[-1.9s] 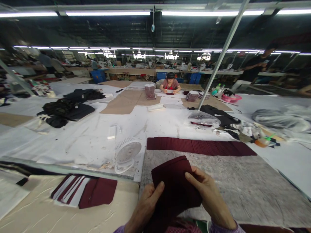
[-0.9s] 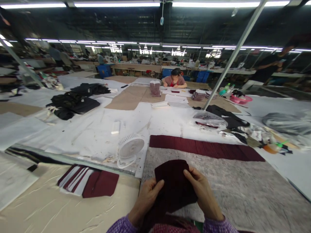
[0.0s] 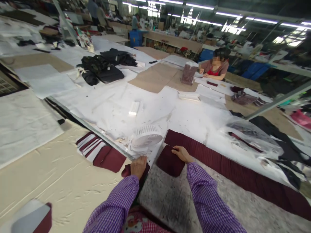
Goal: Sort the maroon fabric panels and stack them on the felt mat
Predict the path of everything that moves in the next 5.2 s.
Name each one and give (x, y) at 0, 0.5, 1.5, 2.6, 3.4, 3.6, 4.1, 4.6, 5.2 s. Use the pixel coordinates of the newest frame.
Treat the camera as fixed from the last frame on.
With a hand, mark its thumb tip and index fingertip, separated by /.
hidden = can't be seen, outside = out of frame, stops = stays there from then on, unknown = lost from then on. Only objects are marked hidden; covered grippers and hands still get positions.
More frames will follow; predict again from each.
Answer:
stack of maroon fabric panels: (171, 161) (168, 156) (167, 155) (172, 158) (172, 158) (172, 158) hidden hidden hidden
stack of maroon fabric panels: (136, 172) (136, 170) (136, 170) (136, 172) (183, 226) outside outside outside outside
left hand: (147, 160)/(143, 160) (146, 160)/(143, 160) (146, 159)/(143, 161) (147, 160)/(143, 161) (181, 192)/(183, 185) outside/(212, 213) outside outside outside
right hand: (171, 150)/(172, 151) (168, 147)/(169, 146) (170, 146)/(173, 142) (169, 162)/(175, 154) (195, 216)/(193, 200) outside/(241, 218) outside outside outside

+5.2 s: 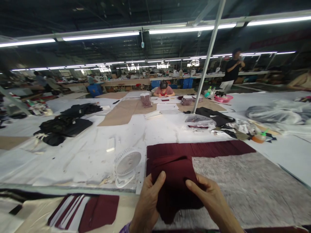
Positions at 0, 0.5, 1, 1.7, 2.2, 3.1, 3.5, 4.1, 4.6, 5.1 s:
stack of maroon fabric panels: (175, 186) (173, 186) (173, 189) (177, 190) (175, 188) (175, 185) (173, 186) (172, 190) (172, 192) (166, 182)
left hand: (166, 172)/(168, 164) (165, 172)/(162, 159) (167, 174)/(162, 161) (170, 181)/(169, 167) (169, 177)/(168, 167) (165, 171)/(165, 163) (165, 172)/(165, 165) (165, 175)/(168, 169) (167, 179)/(170, 178) (159, 172)/(158, 165)
right hand: (185, 181)/(182, 181) (185, 179)/(186, 186) (187, 180)/(187, 180) (192, 179)/(190, 166) (191, 179)/(187, 172) (187, 177)/(187, 185) (186, 178)/(186, 185) (183, 177)/(183, 167) (178, 178)/(177, 172) (177, 193)/(168, 176)

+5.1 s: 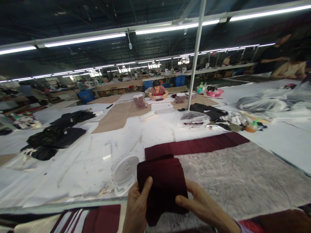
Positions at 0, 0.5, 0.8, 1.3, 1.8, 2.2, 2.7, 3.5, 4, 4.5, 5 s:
stack of maroon fabric panels: (162, 188) (173, 192) (174, 194) (172, 200) (172, 198) (170, 193) (168, 197) (173, 202) (176, 204) (170, 191) (179, 185)
left hand: (154, 178)/(154, 170) (165, 181)/(166, 172) (155, 177)/(159, 169) (145, 172)/(157, 167) (144, 172)/(156, 166) (160, 182)/(160, 167) (159, 180)/(162, 170) (166, 184)/(167, 169) (171, 189)/(171, 176) (161, 177)/(154, 163) (145, 185)/(148, 184)
right hand: (175, 198)/(164, 180) (180, 180)/(174, 179) (181, 182)/(178, 181) (181, 186)/(179, 188) (180, 184)/(179, 188) (178, 181)/(177, 186) (180, 178)/(178, 169) (178, 179)/(182, 185) (180, 179)/(182, 183) (176, 180)/(175, 176) (182, 173)/(180, 175)

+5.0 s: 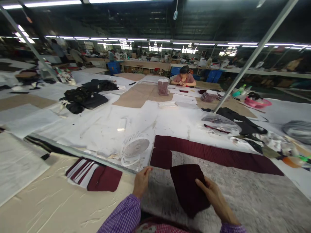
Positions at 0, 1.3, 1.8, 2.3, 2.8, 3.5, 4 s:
stack of maroon fabric panels: (190, 188) (167, 158) (166, 158) (163, 158) (166, 158) stops
left hand: (151, 170)/(154, 170) (143, 162)/(142, 163) stops
right hand: (195, 178)/(190, 177) (164, 152)/(165, 150) (163, 152)/(164, 150) (163, 151)/(162, 149) (162, 159)/(163, 152) (148, 156)/(149, 149) (162, 159)/(165, 152)

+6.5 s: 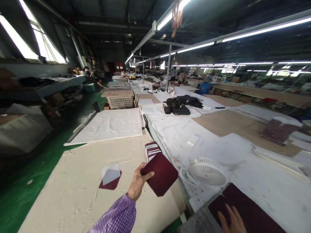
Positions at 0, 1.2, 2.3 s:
stack of maroon panels with clipped corners: (160, 174) (162, 192) (148, 212)
white fabric panel: hidden (159, 181) (141, 190)
left hand: (155, 171)/(151, 169) (157, 192)/(153, 186) (145, 191)/(147, 196)

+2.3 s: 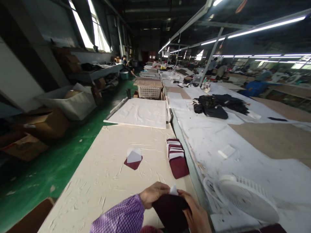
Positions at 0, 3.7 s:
stack of maroon panels with clipped corners: (172, 211) (215, 213)
white fabric panel: (173, 190) (150, 177)
left hand: (173, 190)/(174, 196) (207, 206)/(198, 184)
right hand: (187, 206)/(178, 194) (231, 224)/(230, 221)

